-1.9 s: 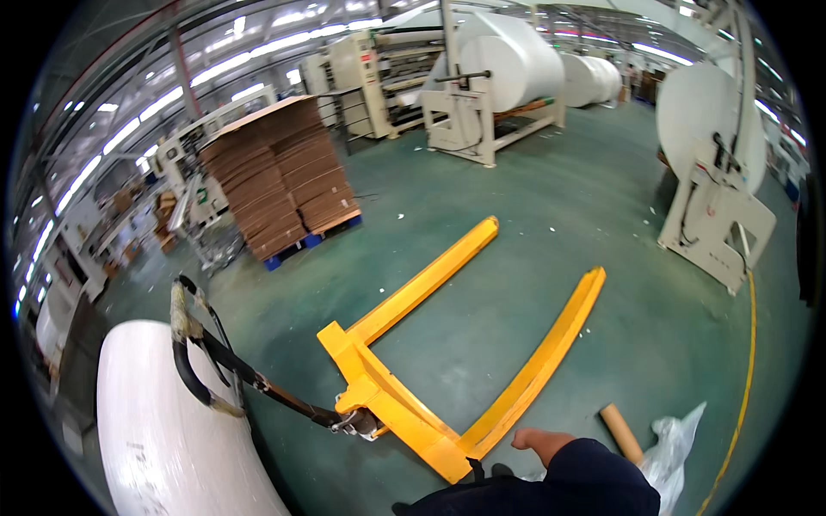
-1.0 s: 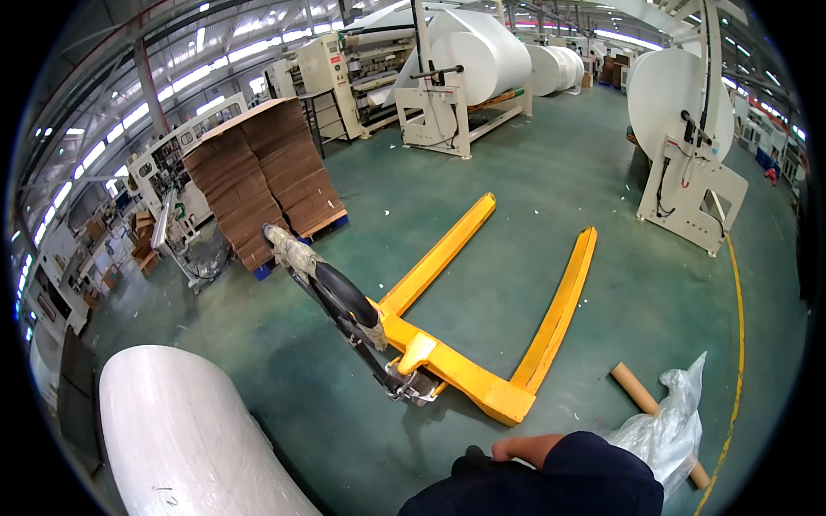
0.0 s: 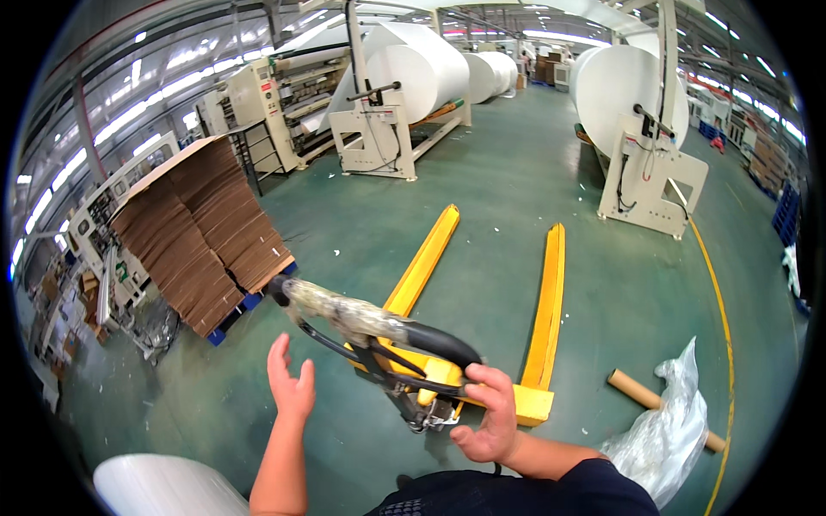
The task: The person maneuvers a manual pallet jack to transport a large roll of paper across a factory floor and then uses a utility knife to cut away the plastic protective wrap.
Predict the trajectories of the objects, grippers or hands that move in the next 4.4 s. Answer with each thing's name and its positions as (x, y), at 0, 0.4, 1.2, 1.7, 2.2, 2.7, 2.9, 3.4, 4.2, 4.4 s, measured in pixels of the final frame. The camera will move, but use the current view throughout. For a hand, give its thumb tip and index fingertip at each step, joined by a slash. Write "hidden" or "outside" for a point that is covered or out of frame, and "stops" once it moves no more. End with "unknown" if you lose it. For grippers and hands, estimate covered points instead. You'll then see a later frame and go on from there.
yellow manual pallet jack: (441, 374) (398, 315) (474, 238) (492, 195) (504, 169) (511, 146) (511, 143) (502, 134) (507, 124) (506, 122)
left hand: (307, 366)/(285, 339) (344, 267)/(344, 249) (392, 196)/(384, 191) (444, 159)/(438, 154) (479, 140)/(478, 134) (477, 125)/(475, 120) (482, 121)/(479, 118) (490, 114)/(487, 111) (486, 108)/(484, 107) (491, 106)/(489, 105)
right hand: (450, 432)/(470, 387) (506, 335)/(521, 309) (520, 252)/(532, 230) (552, 197)/(561, 184) (572, 162)/(578, 158) (553, 139)/(558, 135) (554, 133)/(558, 131) (552, 125)/(555, 123) (540, 112)/(543, 110) (542, 111)/(544, 110)

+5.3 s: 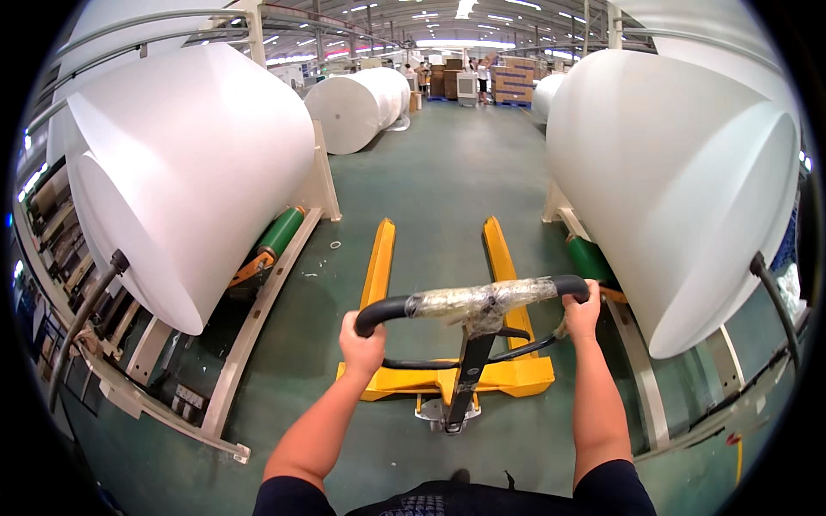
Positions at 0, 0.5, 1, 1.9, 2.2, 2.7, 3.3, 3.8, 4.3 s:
yellow manual pallet jack: (452, 377) (436, 292) (418, 240) (423, 194) (414, 191) (419, 176) (418, 159) (406, 152) (402, 145)
left hand: (379, 324)/(370, 320) (360, 268)/(354, 262) (362, 214)/(356, 211) (386, 174)/(382, 174) (395, 170)/(393, 170) (400, 165)/(396, 165) (398, 173)/(391, 172) (376, 165)/(368, 165) (357, 153)/(355, 155)
right hand: (567, 292)/(577, 287) (512, 224)/(521, 219) (495, 203)/(501, 197) (486, 175)/(490, 176) (489, 169)/(492, 171) (487, 161)/(488, 162) (464, 143)/(464, 144) (443, 140)/(446, 140) (427, 137)/(430, 135)

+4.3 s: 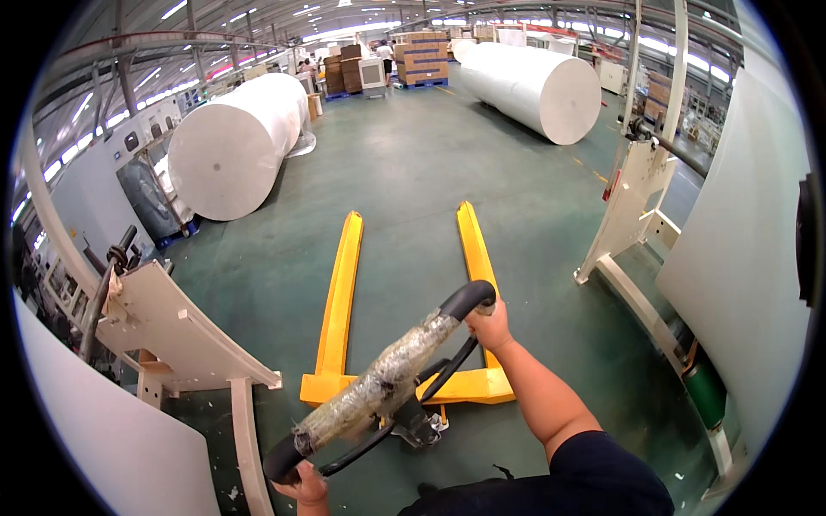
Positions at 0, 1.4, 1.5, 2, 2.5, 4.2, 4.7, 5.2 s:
yellow manual pallet jack: (410, 384) (314, 252) (307, 245) (300, 211) (292, 193) (315, 174) (308, 146) (315, 135)
left hand: (298, 464)/(290, 454) (212, 258)/(211, 259) (217, 248)/(215, 247) (226, 214)/(224, 214) (216, 200)/(217, 203) (259, 152)/(259, 149) (286, 129)/(285, 130) (300, 124)/(299, 124)
right hand: (461, 312)/(466, 300) (324, 206)/(332, 197) (325, 199)/(333, 191) (317, 169)/(322, 166) (293, 157)/(298, 155) (309, 130)/(317, 129) (326, 124)/(332, 123) (333, 123)/(337, 123)

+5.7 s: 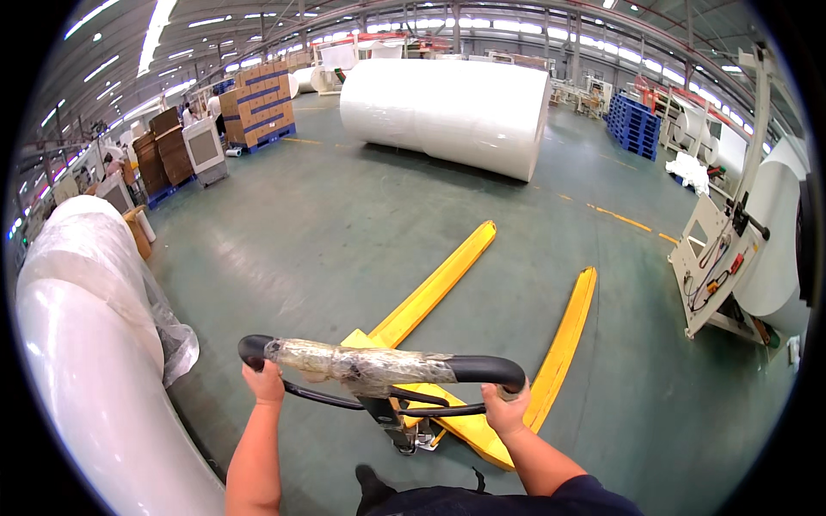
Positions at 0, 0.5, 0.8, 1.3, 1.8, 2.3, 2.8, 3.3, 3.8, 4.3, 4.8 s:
yellow manual pallet jack: (419, 400) (409, 328) (410, 308) (463, 299) (492, 309) (487, 218) (519, 210) (567, 231) (584, 236) (578, 250) (585, 245)
left hand: (268, 357)/(266, 353) (381, 295)/(375, 288) (420, 279)/(414, 271) (414, 267)/(415, 269) (414, 221)/(425, 219) (514, 169)/(513, 164) (552, 174)/(551, 172) (625, 196)/(625, 193) (621, 199)/(620, 196) (621, 201)/(618, 198) (602, 193)/(600, 189)
right hand: (481, 387)/(496, 373) (573, 353)/(573, 357) (599, 318)/(593, 331) (616, 294)/(616, 295) (637, 323)/(641, 331) (574, 271)/(578, 272) (576, 272)/(576, 272) (648, 296)/(648, 296) (664, 299)/(665, 300) (678, 296)/(681, 298) (674, 272)/(679, 273)

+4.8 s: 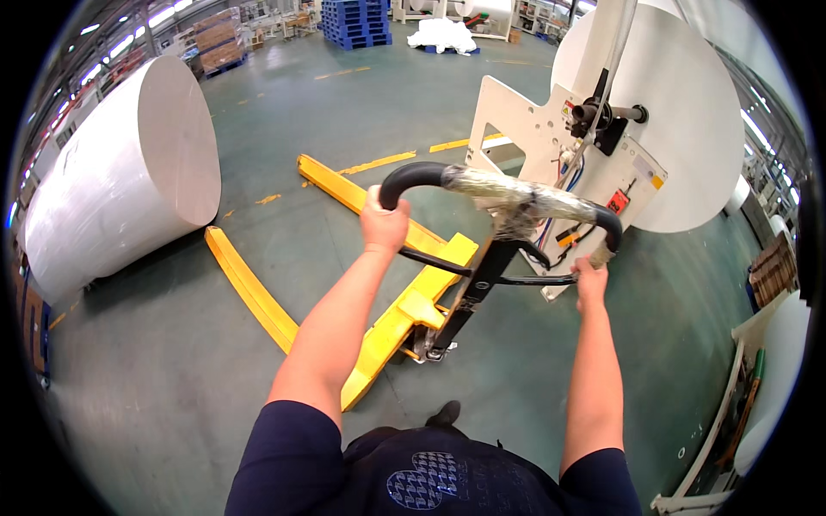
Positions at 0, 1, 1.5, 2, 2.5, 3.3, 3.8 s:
yellow manual pallet jack: (416, 307) (398, 325) (379, 286) (382, 228) (387, 232) (381, 195) (364, 154)
left hand: (401, 200)/(391, 194) (400, 176)/(392, 168) (425, 182)/(406, 170) (355, 139)/(345, 136) (362, 132)/(352, 130) (365, 131)/(356, 130) (320, 118)/(315, 119)
right hand: (576, 259)/(583, 257) (592, 259)/(595, 254) (572, 187)/(574, 184) (517, 151)/(521, 147) (503, 149)/(506, 145) (454, 120)/(456, 116) (405, 101)/(405, 97)

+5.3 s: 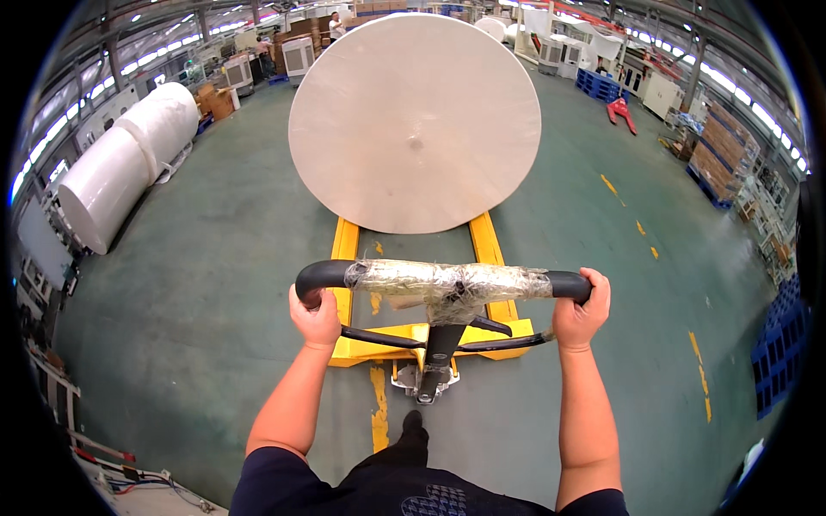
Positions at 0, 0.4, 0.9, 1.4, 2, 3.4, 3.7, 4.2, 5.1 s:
yellow manual pallet jack: (436, 338) (415, 277) (420, 212) (419, 184) (405, 178) (434, 206) (431, 224) (441, 223) (437, 253)
left hand: (326, 287)/(316, 281) (361, 225)/(353, 224) (369, 165)/(364, 163) (377, 148)/(372, 146) (407, 189)/(398, 179) (380, 237)/(371, 227) (377, 208)/(371, 200) (352, 187)/(344, 181) (345, 343)/(341, 328)
right hand: (576, 284)/(585, 270) (563, 215)/(571, 203) (530, 152)/(535, 142) (511, 136)/(515, 127) (553, 156)/(558, 149) (549, 208)/(552, 199) (541, 185)/(546, 175) (521, 156)/(518, 145) (509, 358)/(513, 347)

